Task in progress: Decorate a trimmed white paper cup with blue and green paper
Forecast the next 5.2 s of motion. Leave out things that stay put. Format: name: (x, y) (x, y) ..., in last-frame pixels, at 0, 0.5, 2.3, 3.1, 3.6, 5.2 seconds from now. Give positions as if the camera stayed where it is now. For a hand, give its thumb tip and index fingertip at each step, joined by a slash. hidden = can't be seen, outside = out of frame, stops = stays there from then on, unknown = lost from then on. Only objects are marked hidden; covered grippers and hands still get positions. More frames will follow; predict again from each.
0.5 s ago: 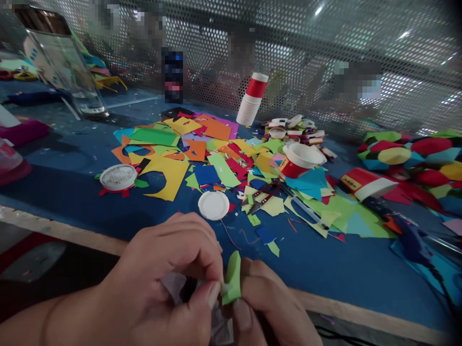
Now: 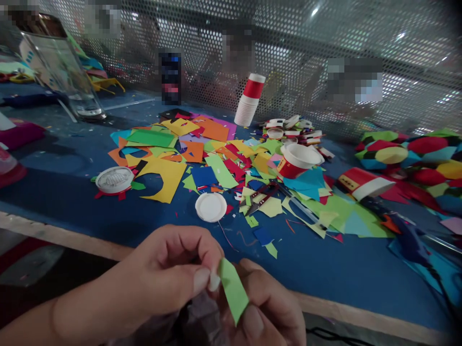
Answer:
small blue paper piece: (263, 235) (263, 235) (247, 273) (251, 265) (256, 264) (226, 242)
light green paper strip: (233, 289) (329, 255) (259, 271) (268, 269) (269, 274) (278, 298)
left hand: (223, 280)/(203, 290) (161, 231)/(142, 243) (232, 266)/(241, 286) (267, 313)/(256, 273) (238, 280)/(250, 271) (204, 222)/(211, 240)
right hand: (244, 301)/(228, 331) (319, 262)/(317, 274) unknown

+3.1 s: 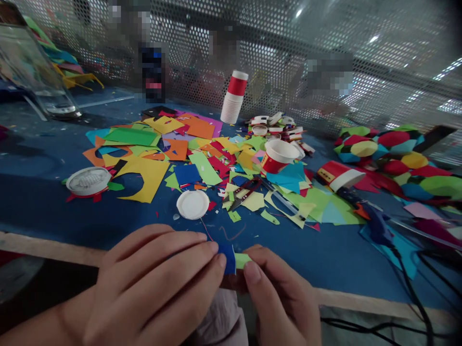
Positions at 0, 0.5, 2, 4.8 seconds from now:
small blue paper piece: (226, 258) (230, 257) (198, 237) (214, 252)
light green paper strip: (242, 260) (243, 265) (250, 287) hidden
left hand: (238, 302)/(231, 265) (213, 274)/(225, 264) (178, 218)/(185, 236) (200, 237)/(204, 255)
right hand: (246, 254)/(236, 280) (241, 261)/(235, 279) (256, 262)/(245, 292) (223, 263)/(210, 274)

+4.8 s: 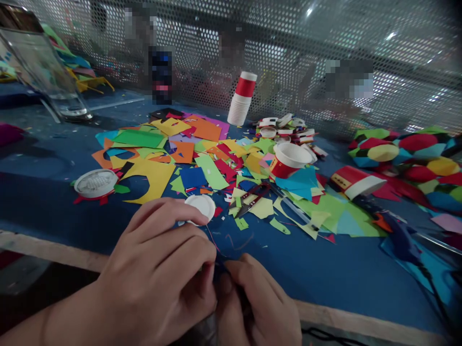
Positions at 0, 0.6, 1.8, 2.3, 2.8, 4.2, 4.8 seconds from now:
trimmed white paper cup base: (201, 207) (201, 207) (201, 207) (190, 212) (179, 221) (248, 258) (248, 255)
small blue paper piece: (220, 266) (219, 268) (224, 263) (252, 249) (269, 240) hidden hidden
left hand: (205, 249)/(209, 270) (199, 243)/(206, 256) (167, 223)/(167, 220) (180, 251)/(187, 231) (180, 241)/(182, 231) (252, 273)/(263, 248) (288, 241)/(293, 231)
right hand: (229, 277)/(215, 289) (233, 268)/(219, 284) (239, 265)/(227, 274) (307, 256)/(304, 281) (287, 233)/(290, 247) (326, 258)/(318, 243) (329, 255)/(306, 235)

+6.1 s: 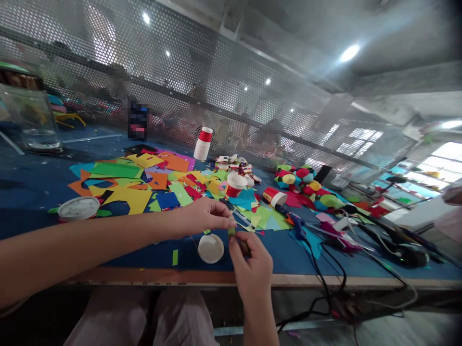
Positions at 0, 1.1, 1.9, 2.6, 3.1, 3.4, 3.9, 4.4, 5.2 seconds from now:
small blue paper piece: hidden (231, 245) (231, 245) (238, 243) (219, 250) (217, 246) (215, 241) (214, 248) (213, 242)
light green paper strip: hidden (249, 249) (252, 248) (256, 251) (245, 249) (237, 248) (238, 248) hidden hidden
small light green paper strip: (232, 231) hidden hidden (214, 228) (212, 234) (213, 235) (211, 233) (212, 237) (215, 238)
left hand: (237, 225)/(230, 226) (215, 218)/(213, 216) (216, 223)/(214, 221) (215, 227)/(213, 225) (214, 231)/(213, 228) (214, 232)/(213, 229) (215, 232)/(212, 231) (214, 235)/(212, 233) (213, 241)/(212, 235)
right hand: (232, 236)/(227, 242) (234, 246)/(233, 245) (238, 248)/(238, 246) (241, 246)/(241, 237) (225, 241)/(223, 251) (219, 237)/(222, 249) (219, 235)/(217, 244) (218, 239)/(217, 248) (219, 237)/(215, 245)

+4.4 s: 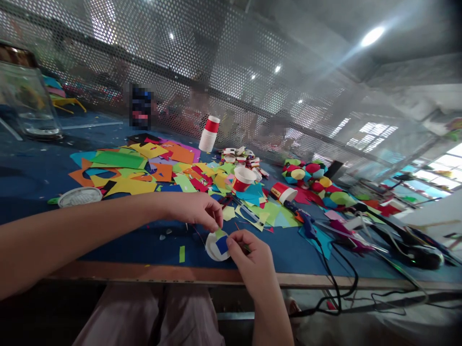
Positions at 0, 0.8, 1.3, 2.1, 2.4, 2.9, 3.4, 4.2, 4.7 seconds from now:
small blue paper piece: (222, 245) (222, 240) (230, 236) (225, 233) (224, 234) (224, 236) (225, 235) (225, 238) (227, 239)
light green paper strip: hidden hidden (249, 275) (248, 271) (247, 270) (245, 249) hidden hidden hidden
right hand: (228, 237)/(225, 246) (229, 235)/(224, 243) (238, 243)/(231, 239) (229, 245)/(219, 239) (234, 245)/(228, 235) (232, 235)/(229, 236) (235, 237)/(230, 241) (235, 239)/(229, 243) (235, 239)/(229, 244)

